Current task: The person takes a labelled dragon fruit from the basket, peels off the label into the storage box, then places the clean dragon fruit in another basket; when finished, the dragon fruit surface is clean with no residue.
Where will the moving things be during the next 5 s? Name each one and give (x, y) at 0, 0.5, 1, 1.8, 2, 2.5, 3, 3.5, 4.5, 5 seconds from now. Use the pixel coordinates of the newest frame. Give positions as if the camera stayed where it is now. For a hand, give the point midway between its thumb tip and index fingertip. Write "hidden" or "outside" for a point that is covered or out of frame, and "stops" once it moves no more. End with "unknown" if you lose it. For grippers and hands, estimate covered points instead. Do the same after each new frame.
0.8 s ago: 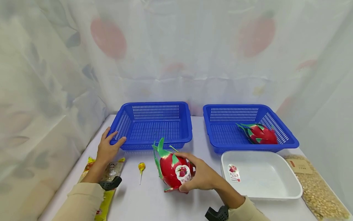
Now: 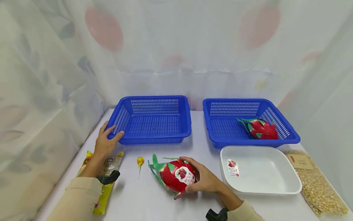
white and red fruit label: (185, 176) (184, 176) (184, 177) (185, 176) (185, 176) (185, 175) (186, 176) (185, 176) (189, 178) (196, 169)
left hand: (113, 128) (112, 128) (126, 131) (176, 175) stops
right hand: (178, 173) (179, 175) (180, 175) (180, 174) (180, 174) (180, 170) (175, 168) (175, 173) (181, 175) (193, 164)

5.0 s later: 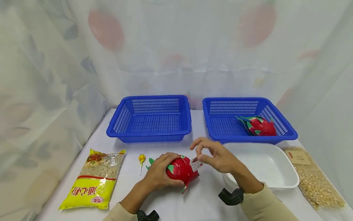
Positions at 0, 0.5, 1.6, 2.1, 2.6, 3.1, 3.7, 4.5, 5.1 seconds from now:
white and red fruit label: (196, 164) (219, 147) (249, 158) (250, 164) stops
right hand: (193, 159) (217, 140) (245, 153) (246, 160) (246, 164) (246, 165) (246, 160) (257, 145) (276, 128)

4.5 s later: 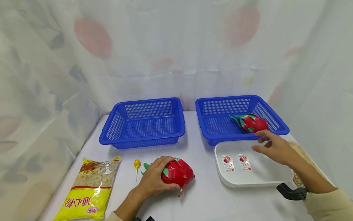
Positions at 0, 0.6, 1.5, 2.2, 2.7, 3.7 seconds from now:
red dragon fruit: (175, 173) (176, 173) (175, 173) (190, 153) (204, 127) (221, 122)
left hand: (174, 174) (174, 175) (172, 175) (187, 156) (202, 126) (220, 120)
right hand: (250, 142) (267, 125) (274, 127) stops

